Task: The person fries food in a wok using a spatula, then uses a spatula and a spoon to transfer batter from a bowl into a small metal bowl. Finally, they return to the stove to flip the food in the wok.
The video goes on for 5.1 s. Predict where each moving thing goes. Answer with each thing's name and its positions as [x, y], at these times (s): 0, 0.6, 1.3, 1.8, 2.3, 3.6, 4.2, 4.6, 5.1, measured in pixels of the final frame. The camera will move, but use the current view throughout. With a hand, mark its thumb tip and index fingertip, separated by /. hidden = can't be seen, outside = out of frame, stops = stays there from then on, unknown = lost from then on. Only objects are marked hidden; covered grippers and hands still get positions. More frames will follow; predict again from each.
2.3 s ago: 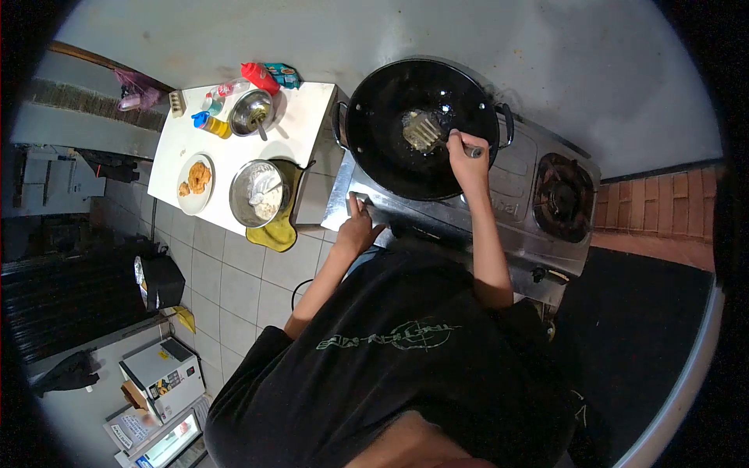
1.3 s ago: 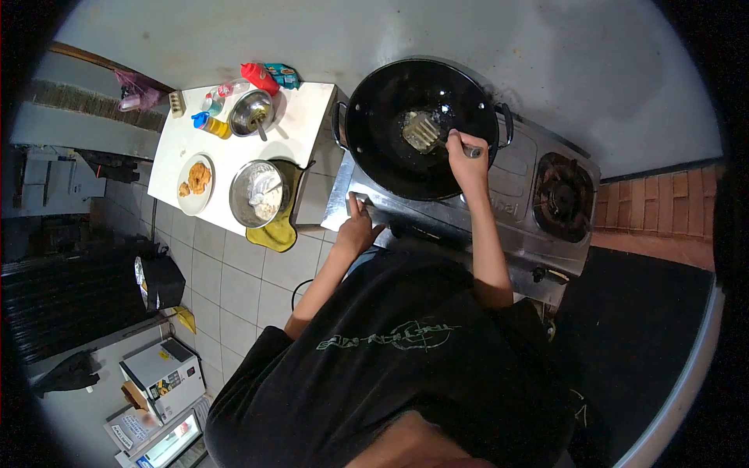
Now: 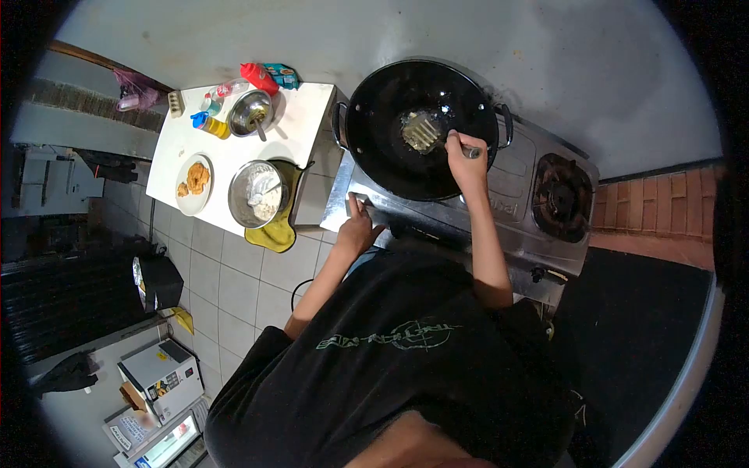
slotted metal spatula: [428, 136] [430, 137] [430, 137] [430, 137] [435, 132] [445, 130] [442, 140] [439, 141] [445, 140]
pale golden fritter: [418, 129] [418, 129] [418, 129] [418, 129] [418, 129] [406, 137] [402, 138] [398, 139] [403, 132]
right hand: [452, 128]/[448, 145] [453, 129]/[451, 147] [452, 128]/[449, 146] [452, 128]/[448, 145] [453, 114]/[457, 139] [467, 114]/[473, 133] [471, 120]/[474, 124] [470, 116]/[468, 123] [476, 111]/[474, 118]

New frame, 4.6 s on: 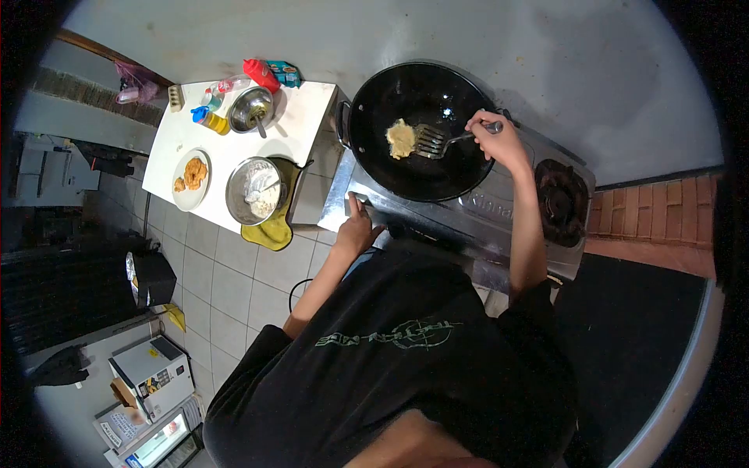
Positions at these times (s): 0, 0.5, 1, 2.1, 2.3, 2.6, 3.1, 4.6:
slotted metal spatula: [441, 143] [448, 142] [444, 135] [476, 137] [476, 129] [465, 105] [455, 113] [456, 132]
pale golden fritter: [400, 139] [406, 133] [401, 127] [427, 134] [421, 136] [421, 136] [419, 146] [415, 148]
right hand: [473, 119]/[470, 126] [479, 114]/[476, 121] [484, 107]/[479, 116] [494, 103]/[496, 106] [495, 98]/[498, 100] [481, 90]/[487, 88] [476, 99]/[482, 102] [483, 103]/[492, 112]

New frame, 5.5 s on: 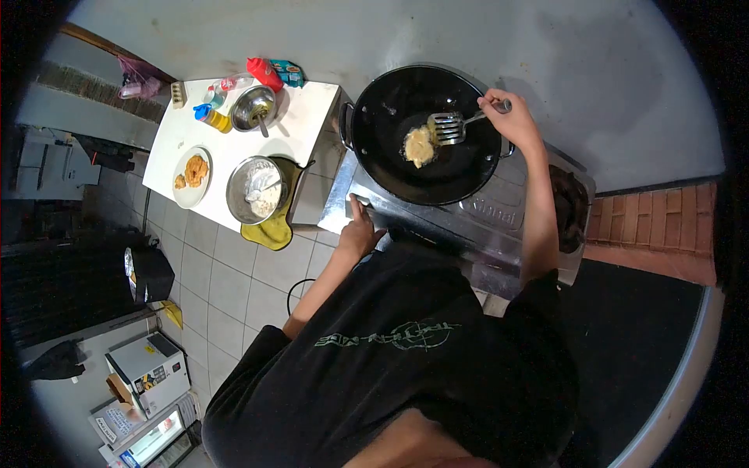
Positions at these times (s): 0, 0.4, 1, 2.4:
slotted metal spatula: [459, 126] [458, 138] [467, 144] [453, 145]
right hand: [482, 96]/[491, 102] [485, 106]/[493, 114] [493, 106]/[500, 116] [481, 103]/[489, 113]

